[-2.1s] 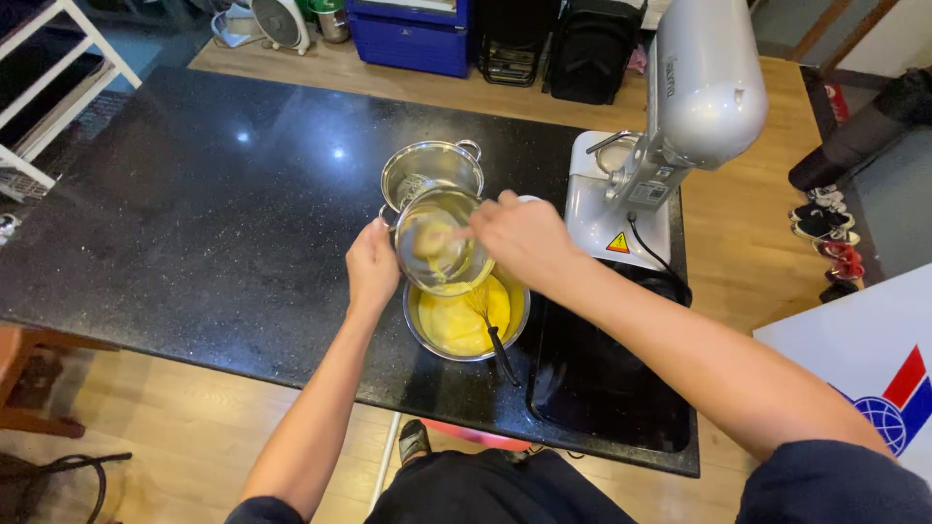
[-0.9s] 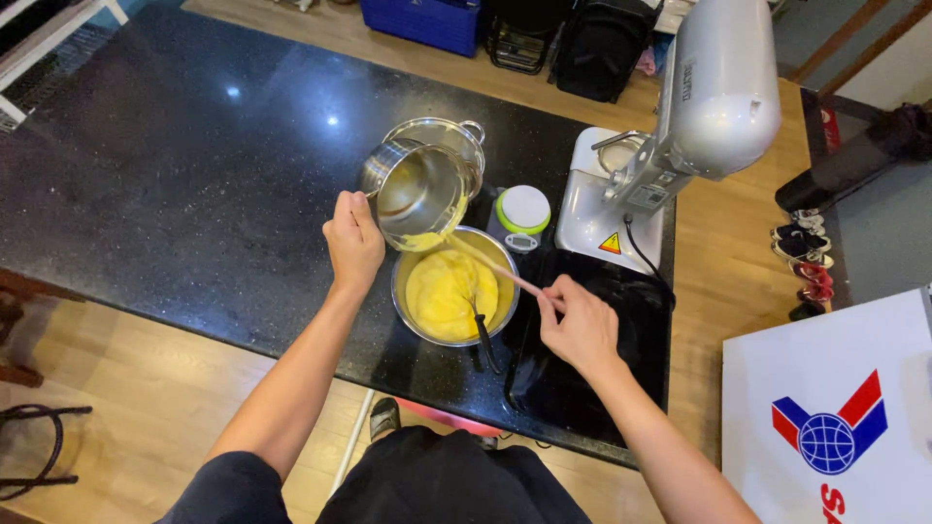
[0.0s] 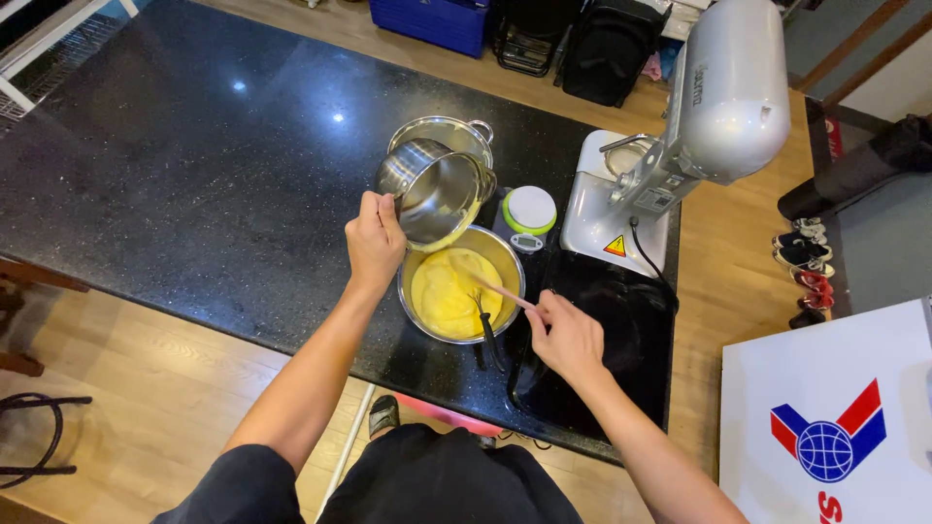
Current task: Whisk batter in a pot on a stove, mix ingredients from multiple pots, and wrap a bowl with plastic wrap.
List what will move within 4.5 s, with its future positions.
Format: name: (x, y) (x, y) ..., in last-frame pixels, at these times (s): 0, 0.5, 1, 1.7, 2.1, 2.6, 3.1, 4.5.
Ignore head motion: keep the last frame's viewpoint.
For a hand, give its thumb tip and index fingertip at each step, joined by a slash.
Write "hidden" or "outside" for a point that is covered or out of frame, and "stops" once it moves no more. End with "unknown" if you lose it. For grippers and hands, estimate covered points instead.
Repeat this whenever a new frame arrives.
pink spatula: (495, 287) (523, 259) (516, 255) (511, 290) (520, 273) (511, 264) (468, 221) (470, 230)
left hand: (389, 195)/(386, 212) (390, 196)/(386, 211) (408, 200)/(400, 214) (407, 198)/(400, 213) (377, 192)/(377, 215) (338, 196)/(363, 211) (372, 196)/(373, 210) (382, 174)/(382, 192)
right hand: (529, 313)/(545, 314) (559, 289)/(572, 287) (551, 287)/(562, 286) (553, 315)/(562, 315) (558, 303)/(570, 302) (550, 299)/(563, 299) (503, 252)/(500, 234) (492, 249)/(497, 234)

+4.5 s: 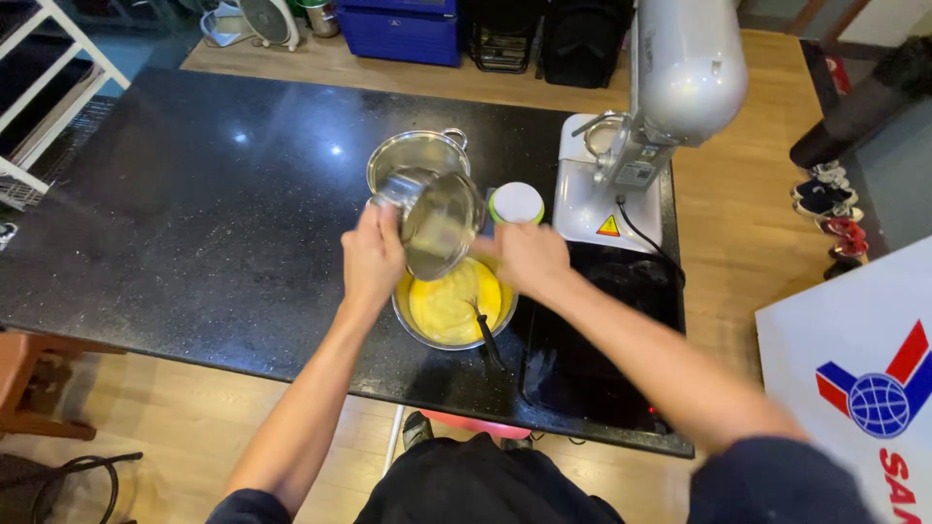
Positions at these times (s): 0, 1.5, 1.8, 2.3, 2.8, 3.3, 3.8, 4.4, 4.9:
small steel pot with two handles: (433, 221) (441, 234) (443, 235) (412, 223) (401, 230) (402, 234) (406, 228) (345, 227) (321, 245)
pink spatula: (478, 245) (457, 239) (490, 202) (465, 250) (503, 272) (503, 289) (466, 298) (498, 291) (524, 287)
left hand: (385, 206)/(387, 223) (402, 216)/(399, 231) (405, 211)/(400, 228) (357, 219)/(362, 238) (357, 221)/(363, 240) (359, 216)/(365, 236) (366, 220)/(368, 239) (278, 233)/(301, 249) (257, 268)/(292, 277)
right hand: (502, 260)/(505, 244) (497, 242)/(492, 234) (521, 227)/(516, 225) (506, 288)/(503, 288) (531, 297)/(548, 301) (551, 304)/(550, 305) (498, 301)/(510, 305) (521, 313)/(535, 317) (544, 306)/(560, 305)

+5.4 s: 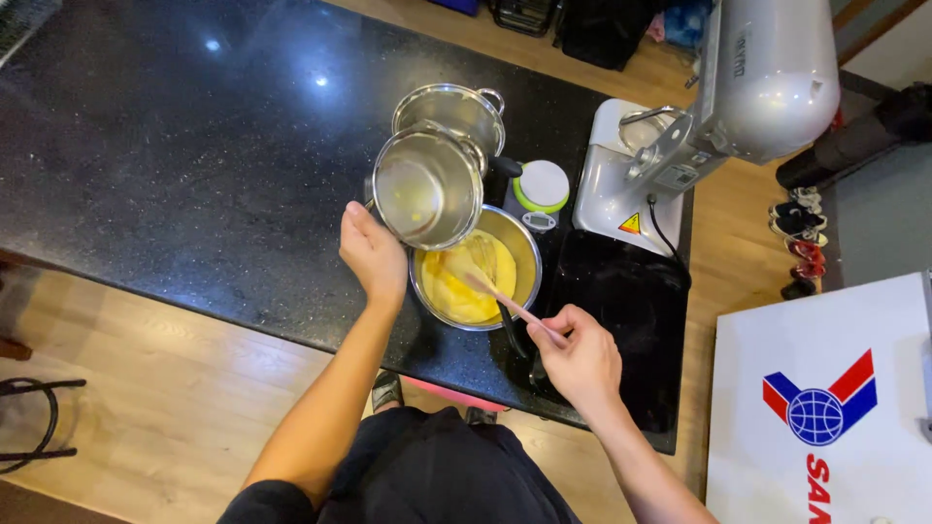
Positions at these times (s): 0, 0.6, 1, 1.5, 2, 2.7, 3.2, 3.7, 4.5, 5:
small steel pot with two handles: (427, 189) (248, 188) (261, 194) (336, 207) (336, 207) (336, 207) (336, 207) (336, 207) (336, 207) hidden
pink spatula: (504, 300) (409, 255) (360, 254) (360, 254) (360, 254) (360, 254) (360, 254) (360, 254) (360, 254) hidden
steel bowl of yellow batter: (475, 271) (475, 271) (475, 271) (475, 271) (475, 271) (475, 271) (475, 271) (475, 271) (654, 353) outside
small whisk with thin black handle: (502, 307) (502, 307) (502, 307) (480, 291) (495, 287) (493, 300) (481, 269) (383, 234) (383, 234) hidden
left hand: (353, 204)/(374, 221) (217, 228)/(252, 238) (227, 239)/(259, 248) (255, 235)/(272, 250) (284, 241)/(283, 243) (304, 255)/(305, 243) (311, 255)/(321, 253) (425, 314)/(430, 302) (636, 341)/(632, 350) outside
right hand: (532, 329)/(550, 335) (412, 283)/(422, 274) (382, 277)/(399, 257) (488, 314)/(504, 327) (505, 326)/(516, 348) (506, 337)/(516, 363) (501, 312)/(511, 338) (517, 217)/(534, 220) (833, 366)/(781, 371) outside

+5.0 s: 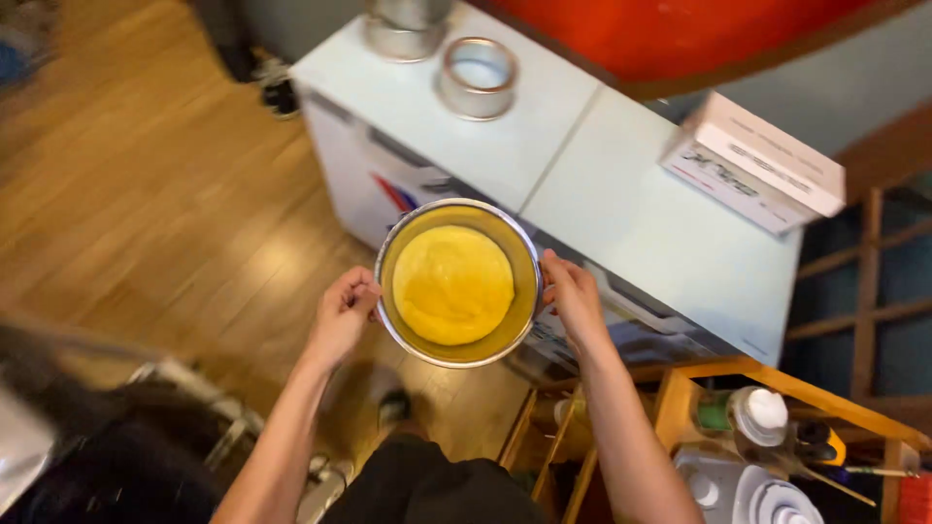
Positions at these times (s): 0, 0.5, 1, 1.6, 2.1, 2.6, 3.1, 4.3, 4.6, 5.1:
steel bowl of yellow batter: (459, 282) (626, 265) (690, 213) stops
cardboard box of plastic wrap: (753, 164) (753, 164) (753, 164) (800, 120) (748, 113) (715, 137) stops
sheet of clear plastic wrap: hidden hidden hidden hidden hidden hidden (727, 106) (822, 54) (727, 179) (679, 211)
left hand: (384, 288)/(385, 297) (573, 234)/(568, 238) (656, 170)/(634, 187) (689, 120)/(663, 127) (677, 113)/(656, 117) (643, 134)/(629, 142) (696, 37)/(696, 53) unknown
right hand: (550, 253)/(535, 269) (693, 273)/(677, 295) (849, 242)/(853, 254) (820, 198)/(821, 213) (794, 153)/(789, 178) (739, 179)/(754, 207) (809, 125)/(804, 129) outside (777, 238)/(786, 247) (722, 245)/(731, 258)

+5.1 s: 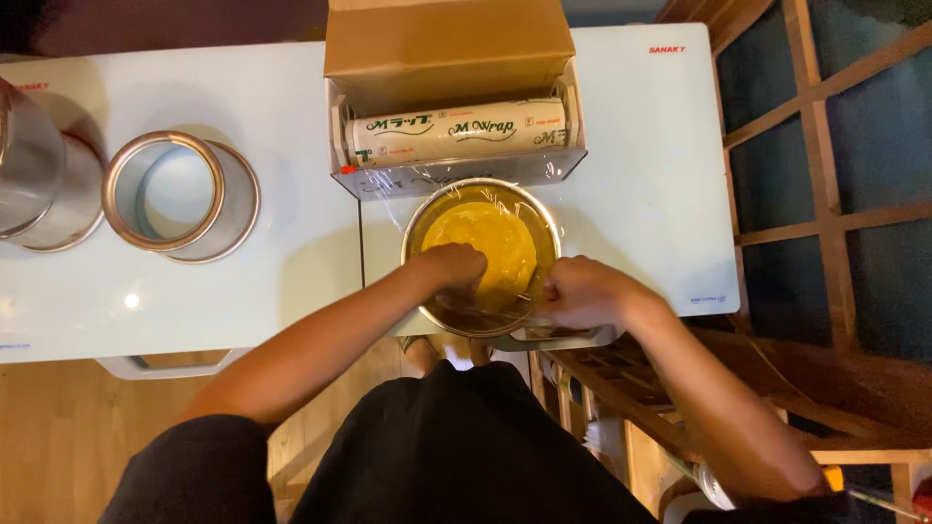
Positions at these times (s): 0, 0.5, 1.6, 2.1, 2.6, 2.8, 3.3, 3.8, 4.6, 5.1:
sheet of clear plastic wrap: (481, 245) (487, 236) (513, 235) (510, 238) (504, 237) (502, 239) (482, 239) (496, 228) (495, 233) (476, 243)
left hand: (463, 302)/(462, 293) (476, 290)/(474, 289) (523, 311)/(526, 307) (519, 314)/(534, 296) (519, 312)/(539, 298) (512, 306)/(526, 304) (462, 302)/(455, 303) (527, 281)/(533, 271) (527, 283)/(534, 274) (381, 183)/(382, 189)
right hand: (541, 314)/(561, 317) (532, 299)/(551, 309) (551, 310)/(559, 323) (548, 315)/(558, 319) (566, 301)/(576, 309) (577, 279)/(588, 286) (521, 220)/(527, 216) (578, 197)/(603, 187) (591, 192)/(597, 195) (375, 177)/(377, 168)

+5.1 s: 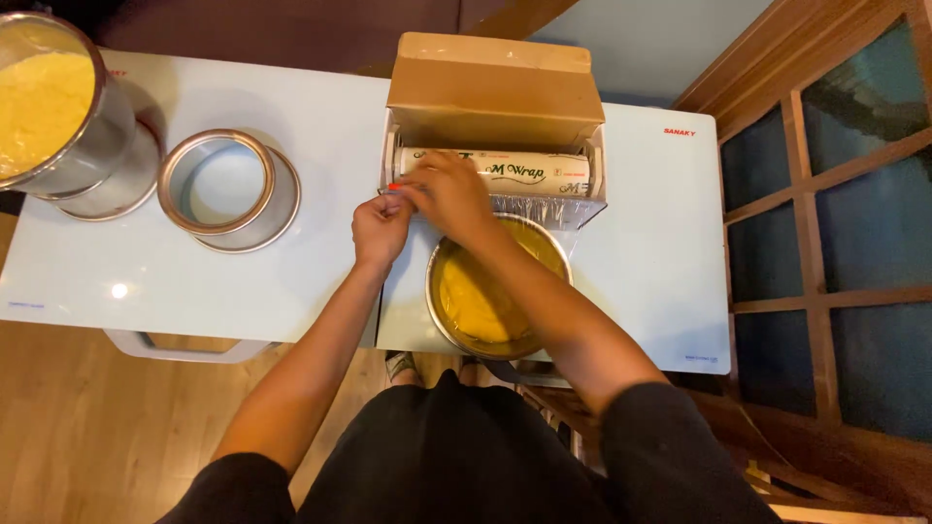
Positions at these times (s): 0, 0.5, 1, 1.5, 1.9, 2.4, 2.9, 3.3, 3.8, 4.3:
left hand: (409, 202)/(408, 208) (407, 195)/(407, 203) (529, 299)/(535, 287) (534, 324)/(531, 310) (531, 321)/(540, 312) (531, 304)/(543, 287) (531, 312)/(539, 292) (527, 290)/(536, 268) (490, 267)/(486, 245) (438, 237)/(409, 234)
right hand: (409, 195)/(411, 187) (539, 193)/(542, 189) (560, 212)/(563, 216) (566, 223)/(569, 225) (563, 231)/(566, 228) (544, 240)/(550, 236) (545, 241)/(551, 237) (548, 245)/(551, 241) (551, 246)/(551, 238) (463, 293)/(463, 290)

